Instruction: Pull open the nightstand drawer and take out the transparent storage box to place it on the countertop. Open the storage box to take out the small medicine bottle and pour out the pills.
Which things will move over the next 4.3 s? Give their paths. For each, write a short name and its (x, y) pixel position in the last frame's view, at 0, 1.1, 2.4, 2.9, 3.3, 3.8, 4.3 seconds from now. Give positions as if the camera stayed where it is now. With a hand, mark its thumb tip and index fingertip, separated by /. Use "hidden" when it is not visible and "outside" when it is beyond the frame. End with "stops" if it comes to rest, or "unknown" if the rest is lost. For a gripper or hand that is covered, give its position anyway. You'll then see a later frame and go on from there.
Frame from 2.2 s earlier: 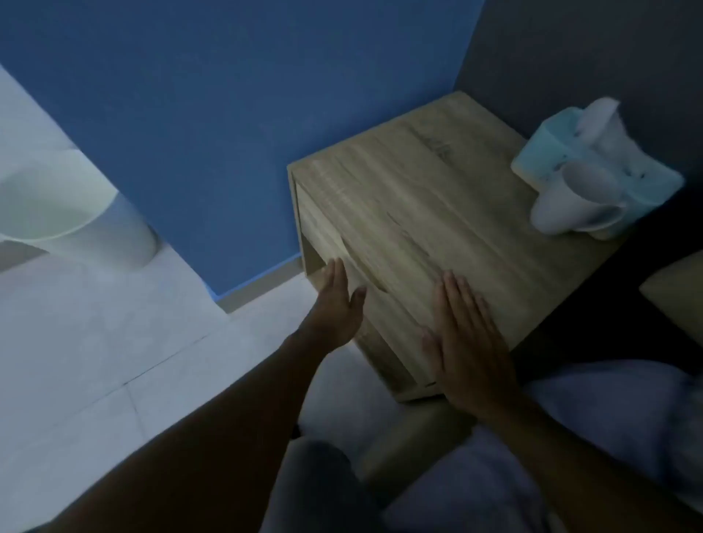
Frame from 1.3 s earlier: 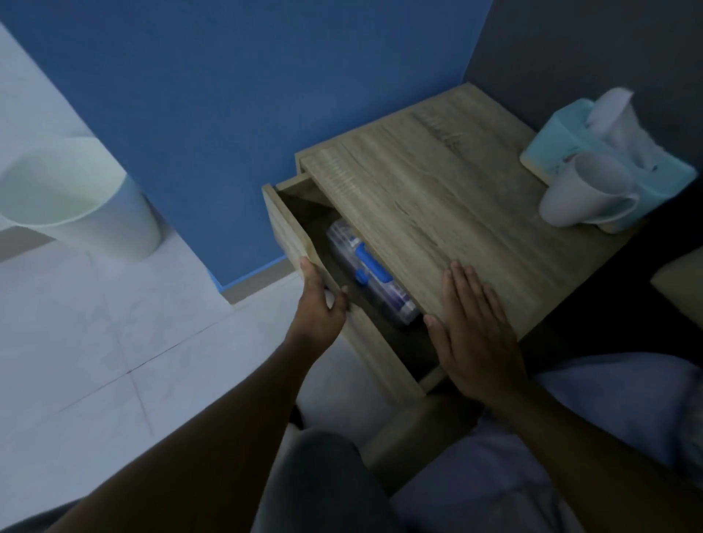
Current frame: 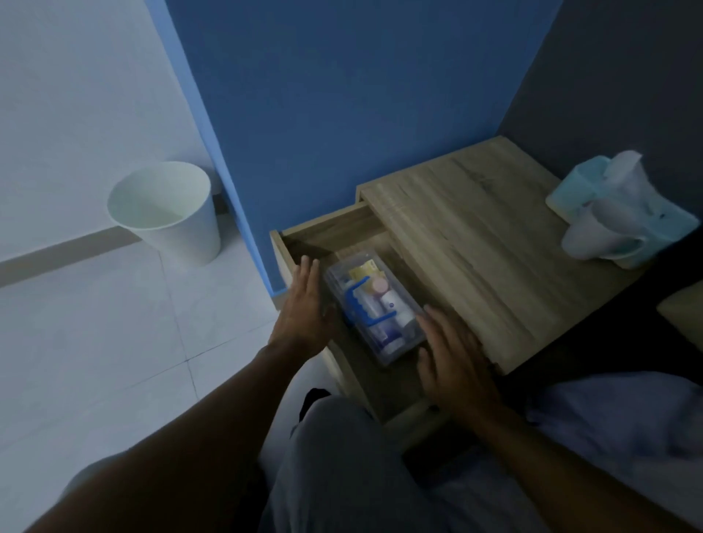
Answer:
transparent storage box with blue handle: (375, 307) (379, 268) (430, 192) (431, 191) (439, 195) (436, 197) (431, 197)
round pink bottle cap: (380, 285) (380, 285) (380, 285) (380, 285) (380, 285) (380, 285) (435, 171)
left hand: (338, 307)/(315, 255) (342, 223)/(322, 213) (420, 193)/(392, 200) (410, 219)/(397, 201) (387, 209)/(384, 166) (383, 216)/(393, 167) (384, 213)/(392, 166)
right hand: (423, 350)/(420, 315) (429, 281)/(437, 268) (448, 221)/(484, 176) (451, 240)/(485, 172) (484, 186)/(493, 153) (510, 185)/(522, 174) (445, 164)/(441, 152)

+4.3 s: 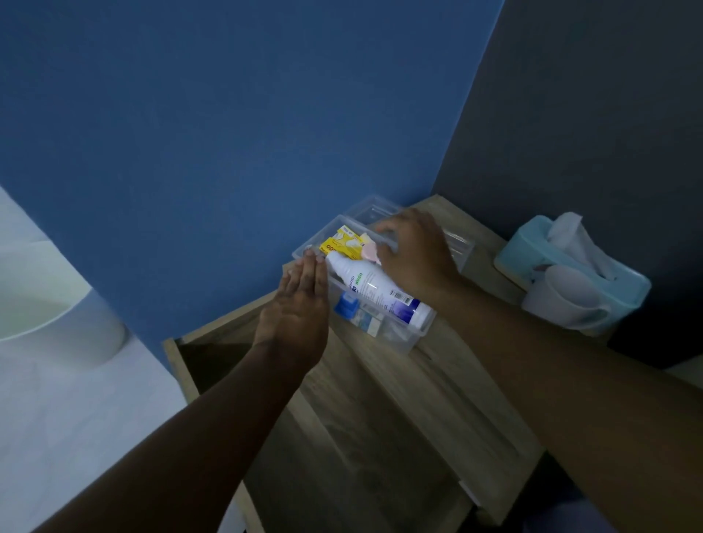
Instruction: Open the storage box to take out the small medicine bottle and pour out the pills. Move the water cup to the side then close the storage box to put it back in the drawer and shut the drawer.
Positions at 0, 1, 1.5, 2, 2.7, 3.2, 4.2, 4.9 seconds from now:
small clear pill bottle: hidden (410, 259) (542, 337) (622, 381) (538, 366) (476, 374) (466, 388) (465, 388)
round pink bottle cap: (371, 252) (424, 248) outside hidden outside (588, 397) (503, 421) (502, 421)
left hand: (313, 307)/(318, 248) (385, 250)/(388, 249) (541, 307)/(594, 336) (646, 303)/(653, 339) (519, 330)/(584, 380) (475, 376)/(479, 356) (453, 375)/(454, 371) (451, 435)/(431, 372)
right hand: (382, 242)/(376, 227) (412, 259)/(399, 233) (614, 357)/(563, 290) unknown

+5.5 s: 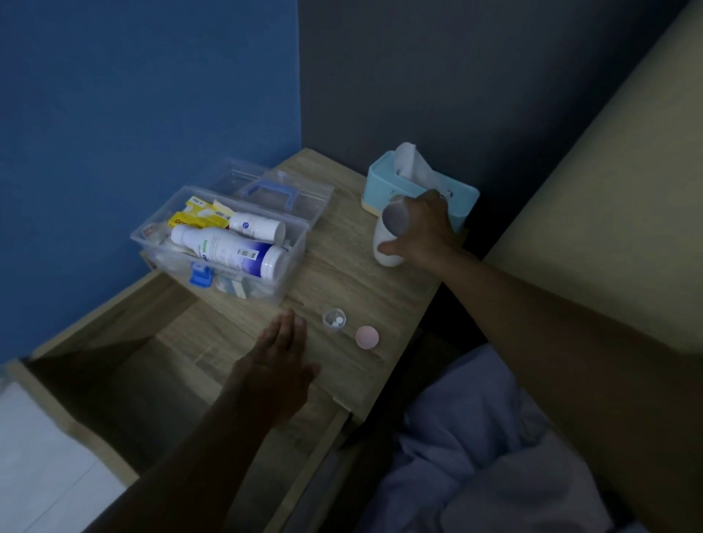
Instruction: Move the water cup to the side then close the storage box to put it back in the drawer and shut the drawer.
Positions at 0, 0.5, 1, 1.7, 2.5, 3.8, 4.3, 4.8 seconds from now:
transparent storage box with blue handle: (222, 242) (222, 242) (222, 242) (224, 246) (215, 240) (204, 243) stops
white mug: (394, 231) (375, 274) (369, 279) stops
left hand: (321, 361)/(304, 312) (321, 360)/(301, 312) (256, 355)/(254, 312) (189, 311)/(178, 235) (151, 274)/(157, 196) (193, 283)/(169, 216) (187, 255)/(175, 213) (149, 205)/(135, 188)
right hand: (377, 248)/(401, 205) (360, 295)/(383, 239) (309, 261)/(337, 190) (299, 173)/(339, 182) (250, 266)/(245, 232) (253, 276)/(250, 238) (252, 275)/(248, 237) (255, 219)/(282, 208)

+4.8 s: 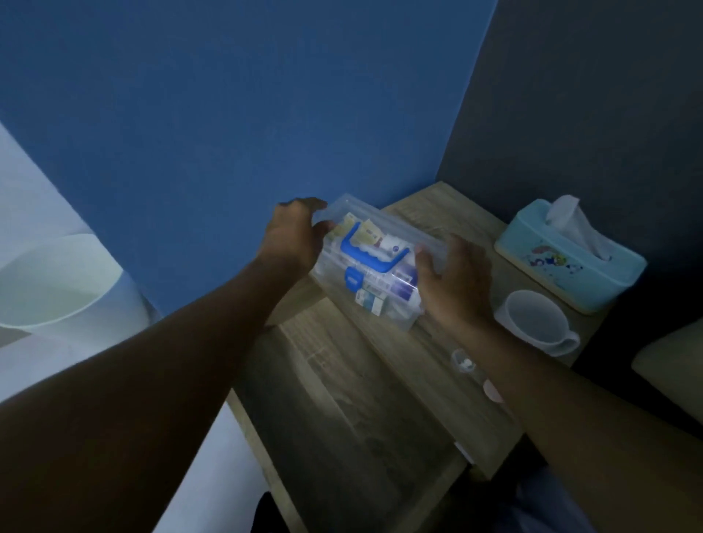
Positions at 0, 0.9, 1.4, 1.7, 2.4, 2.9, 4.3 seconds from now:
wooden nightstand drawer: (330, 407) (330, 407) (330, 407) (330, 407) (330, 407) (315, 411) (368, 370)
transparent storage box with blue handle: (376, 262) (346, 333) (327, 399) (322, 406) (318, 408) (318, 408) hidden
left hand: (333, 218)/(320, 201) (282, 263)/(260, 299) (270, 331)/(267, 342) (280, 348)/(283, 352) (277, 399)/(247, 333) (280, 412)/(249, 369) (357, 365)/(343, 317)
right hand: (421, 248)/(441, 241) (400, 341)/(415, 328) (371, 413)/(394, 388) (364, 424)/(379, 407) (412, 423)/(404, 387) (430, 412)/(420, 372) (434, 412)/(420, 368)

